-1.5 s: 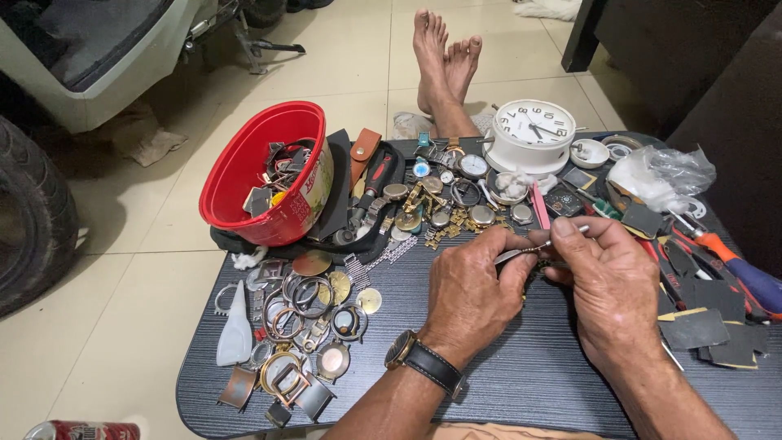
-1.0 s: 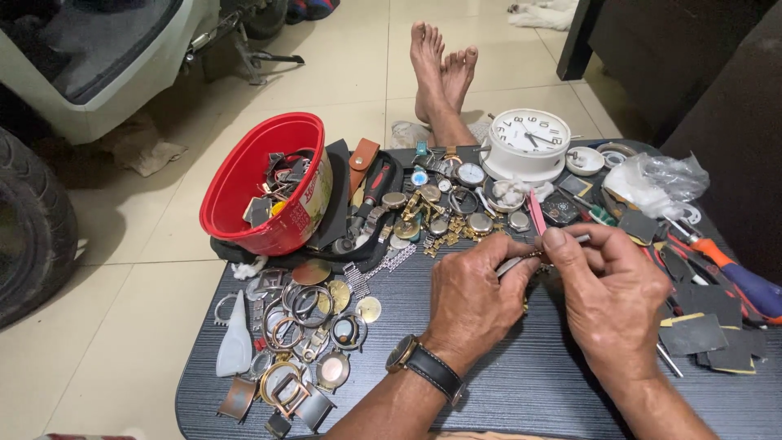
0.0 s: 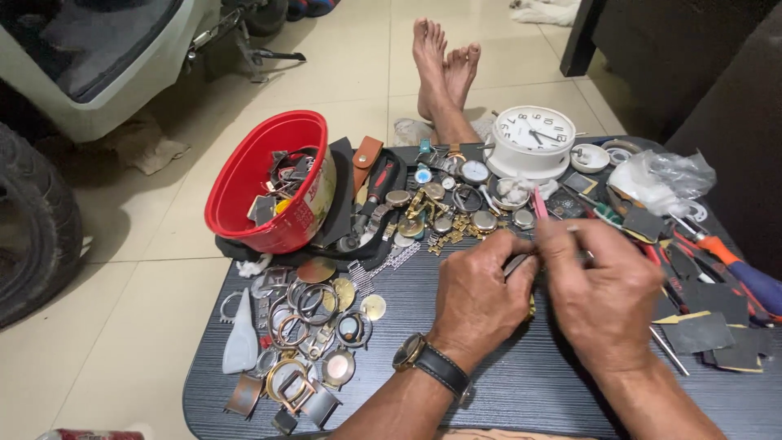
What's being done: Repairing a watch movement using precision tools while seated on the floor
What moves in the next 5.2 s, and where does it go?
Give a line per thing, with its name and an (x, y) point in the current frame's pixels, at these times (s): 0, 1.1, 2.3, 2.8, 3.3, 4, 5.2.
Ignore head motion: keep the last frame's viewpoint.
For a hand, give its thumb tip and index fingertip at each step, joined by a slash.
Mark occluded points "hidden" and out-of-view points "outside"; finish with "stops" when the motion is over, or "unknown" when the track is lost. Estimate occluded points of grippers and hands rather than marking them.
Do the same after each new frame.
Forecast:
thin steel pin punch: (579, 251) hidden (562, 260) (563, 246) (563, 246) (564, 245) (576, 248)
right hand: (547, 224)/(547, 232) (534, 266)/(531, 247) (562, 272)/(552, 239) (564, 247)/(564, 232) (561, 246)/(563, 231) (564, 245)/(565, 231) (579, 245)/(594, 232)

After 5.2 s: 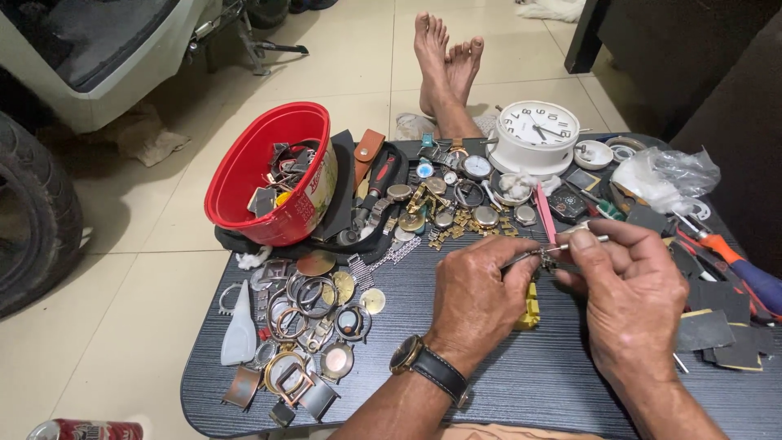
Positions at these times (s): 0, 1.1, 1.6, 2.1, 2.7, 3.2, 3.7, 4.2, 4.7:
silver metal-band wristwatch: (525, 255) (526, 258) (525, 257) (526, 235) (541, 261) (534, 251) (531, 250) stops
left hand: (528, 263)/(534, 249) (530, 267)/(533, 254) (528, 264)/(533, 253) (526, 241)/(529, 225) (525, 273)/(538, 233) (529, 260)/(531, 254) (527, 260)/(532, 249) stops
right hand: (583, 240)/(598, 227) (570, 240)/(579, 231) (570, 239)/(577, 231) (541, 254)/(533, 245) (555, 247)/(544, 267) (568, 250)/(554, 235) (582, 237)/(580, 222) (589, 230)/(585, 227) (580, 236)/(581, 229)

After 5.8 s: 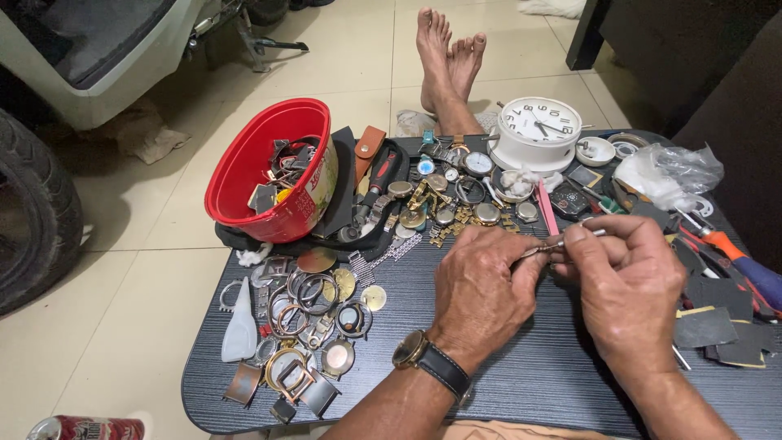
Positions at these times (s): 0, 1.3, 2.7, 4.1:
silver metal-band wristwatch: (530, 252) (527, 262) (540, 231) (542, 255)
left hand: (536, 257)/(542, 253) (537, 262)/(538, 264) (536, 239)/(538, 239) (547, 259)/(543, 259)
right hand: (574, 234)/(587, 228) (548, 237)/(548, 244) (556, 249)/(563, 222) (561, 244)/(564, 236)

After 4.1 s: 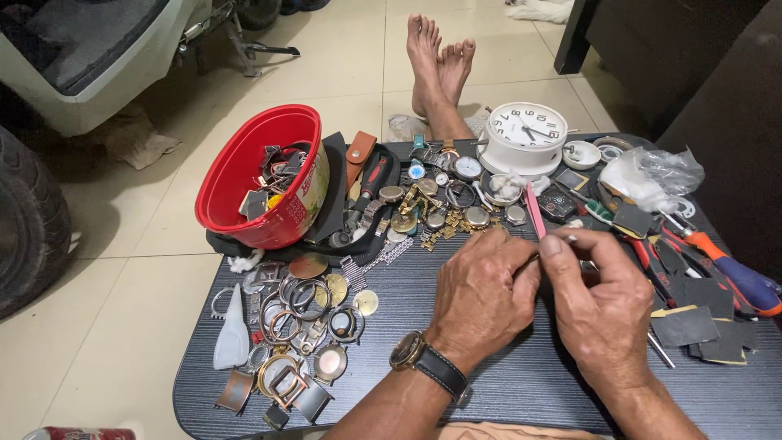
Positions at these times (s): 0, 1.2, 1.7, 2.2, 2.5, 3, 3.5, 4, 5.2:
silver metal-band wristwatch: (530, 259) (517, 243) (531, 260) (517, 246) (516, 246) (515, 240) (542, 237) (535, 235) (469, 240)
thin steel pin punch: (567, 241) hidden (577, 246) (547, 242) (546, 242) (541, 242) hidden hidden (578, 224)
yellow plastic watch band holder: hidden hidden hidden hidden hidden (519, 300) (493, 277) (463, 252) (414, 234)
left hand: (535, 263)/(532, 263) (525, 246)/(522, 244) (533, 266)/(531, 266) (519, 256)/(517, 249) (514, 258)/(513, 245) (515, 248)/(520, 230) (544, 281)/(495, 224) (489, 259)/(464, 216) (479, 241)/(481, 221)
right hand: (548, 249)/(551, 241) (533, 269)/(528, 253) (573, 239)/(579, 250) (539, 253)/(534, 256) (537, 254)/(532, 261) (532, 255)/(528, 257) (558, 242)/(547, 249) (553, 244)/(543, 249) (575, 232)/(577, 217)

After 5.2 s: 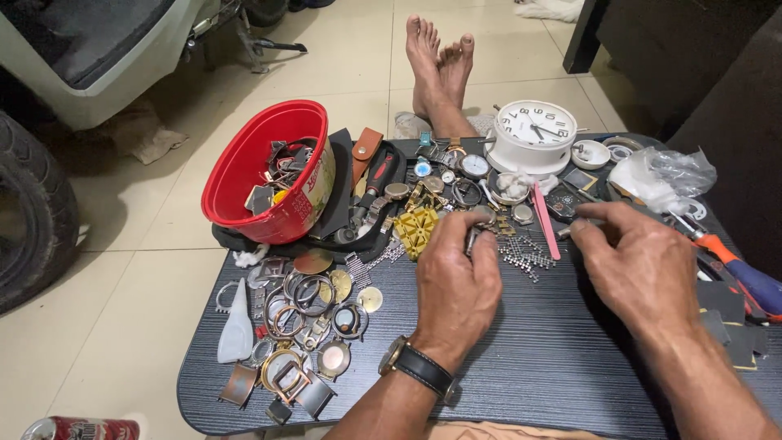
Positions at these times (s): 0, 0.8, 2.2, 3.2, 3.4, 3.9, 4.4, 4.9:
silver metal-band wristwatch: (474, 237) (469, 238) (479, 249) (502, 256) (501, 252) stops
left hand: (484, 238)/(487, 218) (483, 235)/(486, 229) (495, 244)/(491, 247) (499, 259)/(507, 225) (497, 267)/(506, 229) (492, 267)/(490, 229) (480, 256)/(487, 226) (486, 261)/(492, 228)
right hand: (584, 229)/(586, 215) (584, 231)/(586, 220) (632, 293)/(657, 304) (525, 249)/(528, 242) (519, 253)/(516, 245) (517, 258)/(516, 238) (507, 265)/(515, 244) (509, 264)/(516, 243)

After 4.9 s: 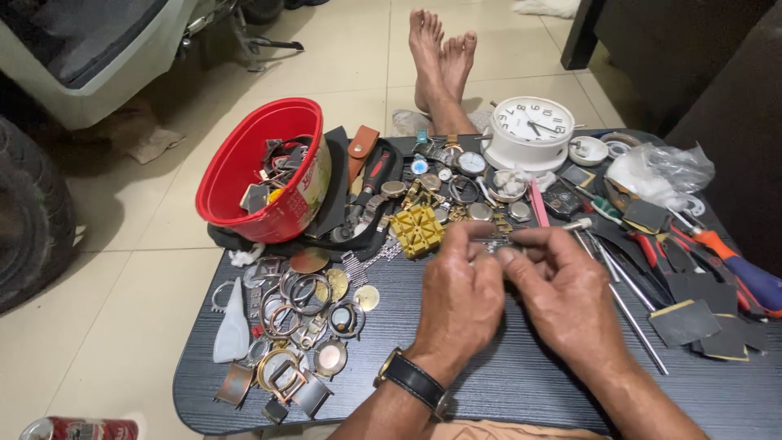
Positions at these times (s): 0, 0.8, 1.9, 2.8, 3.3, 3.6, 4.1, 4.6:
silver metal-band wristwatch: (497, 246) (494, 247) (506, 256) (516, 262) (518, 263) (522, 268) (506, 262) (503, 257)
left hand: (484, 260)/(491, 227) (483, 264)/(490, 222) (499, 254)/(490, 231) (506, 263)/(510, 243) (503, 267)/(508, 227) (508, 267)/(505, 231) (500, 252)/(501, 245) (502, 256)/(501, 245)
right hand: (508, 263)/(514, 242) (508, 257)/(522, 237) (532, 243)/(542, 226) (524, 242)/(530, 231) (529, 248)/(534, 230) (537, 239)/(539, 228) (519, 259)/(510, 232) (521, 244)/(528, 230)

